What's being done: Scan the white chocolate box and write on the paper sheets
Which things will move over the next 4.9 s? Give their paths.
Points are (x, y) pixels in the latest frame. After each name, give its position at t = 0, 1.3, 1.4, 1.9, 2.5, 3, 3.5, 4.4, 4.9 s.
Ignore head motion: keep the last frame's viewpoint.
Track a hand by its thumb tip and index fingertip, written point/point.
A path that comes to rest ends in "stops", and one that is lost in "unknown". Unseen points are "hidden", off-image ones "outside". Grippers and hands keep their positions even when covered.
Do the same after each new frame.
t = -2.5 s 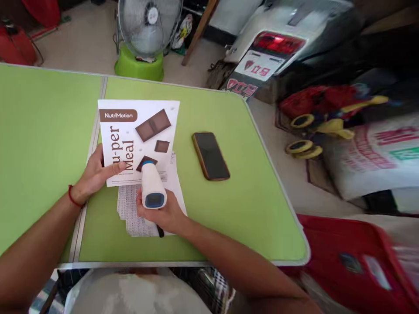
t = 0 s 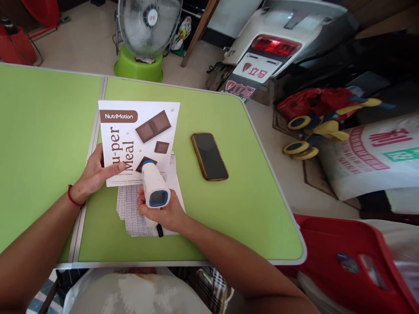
white chocolate meal box: (137, 142) (109, 117) (109, 116) (99, 117) stops
white and blue infrared thermometer: (155, 185) (175, 165) (179, 166) stops
black pen: (159, 229) (159, 229) (159, 229) (158, 195) (180, 190) (171, 192) (173, 191) (174, 191) (177, 190)
left hand: (128, 165)/(120, 149) (112, 153)/(91, 130) (113, 153)/(90, 130) (100, 148)/(81, 129) (133, 183)/(139, 173) (137, 191)/(136, 177) (137, 191)/(136, 178) unknown
right hand: (136, 208)/(141, 200) (177, 171)/(175, 157) (162, 180)/(162, 172) (157, 182)/(148, 173) (153, 178)/(151, 176) (149, 181)/(145, 182) (151, 179)/(147, 180) (151, 180)/(148, 181) (152, 180)/(149, 182)

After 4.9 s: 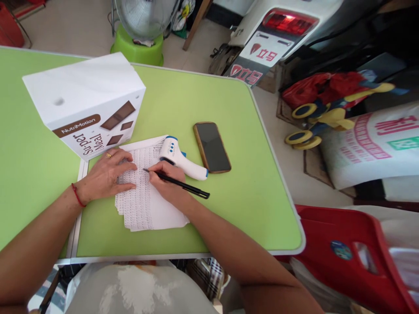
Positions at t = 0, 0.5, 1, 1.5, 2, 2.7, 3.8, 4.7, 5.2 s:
black pen: (177, 183) (175, 184) (177, 184) (178, 186) (175, 190) (176, 186) (178, 186) (179, 187) (153, 197)
left hand: (135, 185)/(135, 170) (135, 185)/(135, 170) (135, 185)/(135, 170) (135, 185)/(135, 170) (135, 185)/(135, 170) (136, 185)/(136, 170) (135, 185)/(135, 170) (135, 185)/(135, 170) (108, 162)/(97, 134)
right hand: (151, 174)/(148, 176) (152, 173)/(148, 175) (152, 175)/(150, 177) (151, 177)/(149, 179) (149, 181)/(145, 184) (149, 181)/(146, 182) (152, 179)/(150, 180) (153, 181)/(152, 183) (149, 178)/(139, 178)

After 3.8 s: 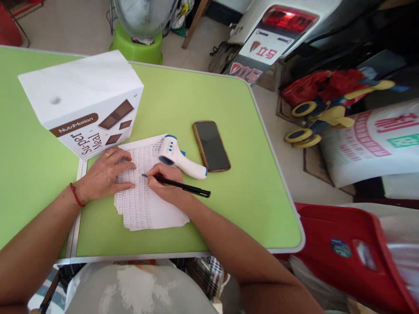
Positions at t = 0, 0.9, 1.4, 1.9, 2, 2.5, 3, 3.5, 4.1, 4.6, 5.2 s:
white chocolate meal box: (86, 102) (86, 102) (86, 102) (88, 108) (91, 108) (129, 135) stops
white and blue infrared thermometer: (179, 158) (179, 158) (179, 158) (169, 153) (169, 153) (153, 183) (148, 184) (150, 184) (152, 182) stops
black pen: (177, 185) (178, 186) (152, 196) (166, 227) stops
left hand: (134, 185)/(134, 170) (134, 184)/(134, 169) (106, 161)/(95, 133) (100, 147)/(68, 117) (101, 147)/(70, 119) (121, 157)/(106, 137) (122, 156)/(108, 137) (123, 157)/(109, 139) (122, 157)/(110, 139) (122, 157)/(110, 139) (119, 154)/(109, 138)
right hand: (151, 178)/(149, 179) (152, 180)/(151, 182) (148, 177)/(138, 177) (173, 166)/(174, 154) (172, 164)/(173, 153) (132, 203)/(135, 192) (126, 207)/(132, 190) (130, 203)/(137, 199) (132, 201)/(136, 198) (133, 201)/(137, 198) (133, 201)/(135, 193)

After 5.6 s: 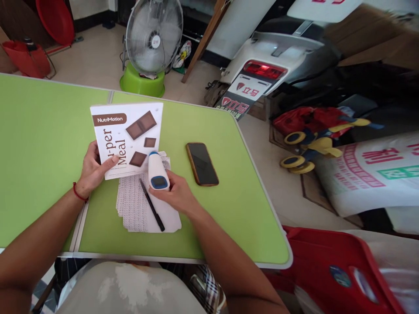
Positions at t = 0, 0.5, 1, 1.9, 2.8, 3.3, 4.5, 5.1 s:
white chocolate meal box: (128, 140) (88, 116) (95, 118) stops
white and blue infrared thermometer: (158, 173) (171, 164) (175, 169) stops
black pen: (152, 206) (152, 206) (152, 206) (180, 191) (166, 194) stops
left hand: (119, 158)/(107, 143) (102, 145)/(73, 134) (108, 149)/(66, 128) (138, 191)/(138, 172) stops
right hand: (148, 190)/(150, 182) (169, 172)/(171, 165) (151, 187)/(153, 178) (159, 173)/(151, 178) (147, 183)/(145, 183) stops

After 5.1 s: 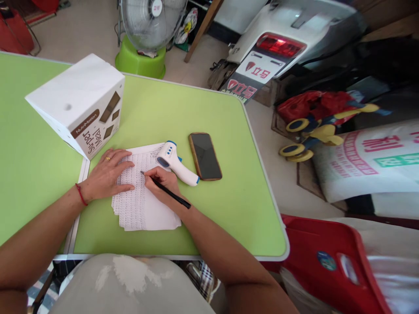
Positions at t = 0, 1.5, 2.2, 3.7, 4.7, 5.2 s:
white chocolate meal box: (81, 105) (81, 105) (81, 105) (81, 105) (110, 126) (125, 140)
white and blue infrared thermometer: (175, 163) (175, 163) (175, 163) (175, 163) (185, 178) (148, 185)
black pen: (166, 190) (166, 188) (166, 189) (151, 189) (153, 209) (153, 209)
left hand: (134, 187)/(133, 167) (134, 186)/(133, 168) (134, 187)/(133, 167) (122, 166)/(110, 145) (109, 154)/(104, 138) (117, 157)/(112, 143)
right hand: (147, 177)/(144, 178) (147, 176)/(145, 176) (148, 175)/(146, 176) (149, 175)/(138, 170) (155, 194)/(159, 184) (133, 203)/(136, 196)

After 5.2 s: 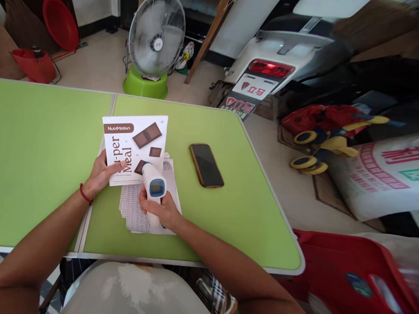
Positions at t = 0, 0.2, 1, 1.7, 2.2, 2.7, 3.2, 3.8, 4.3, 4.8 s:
white chocolate meal box: (134, 149) (136, 149) (137, 149) (136, 149) (126, 140) (112, 132) (95, 123) stops
white and blue infrared thermometer: (154, 185) (153, 184) (151, 185) (150, 186) (157, 177) (172, 166) stops
black pen: (159, 206) (159, 206) (159, 206) (159, 206) (159, 206) (159, 206) (159, 206) (157, 182) (174, 186) (168, 186)
left hand: (127, 163)/(123, 152) (127, 163)/(123, 153) (129, 164)/(125, 154) (128, 164)/(124, 153) (121, 159)/(113, 146) unknown
right hand: (140, 203)/(143, 199) (140, 203)/(141, 196) (139, 203)/(139, 202) (137, 204)/(140, 202) (153, 193)/(153, 186) (169, 173)/(174, 168) (159, 182)/(161, 173) (154, 182)/(153, 169) (154, 178)/(152, 179) (151, 181)/(149, 181)

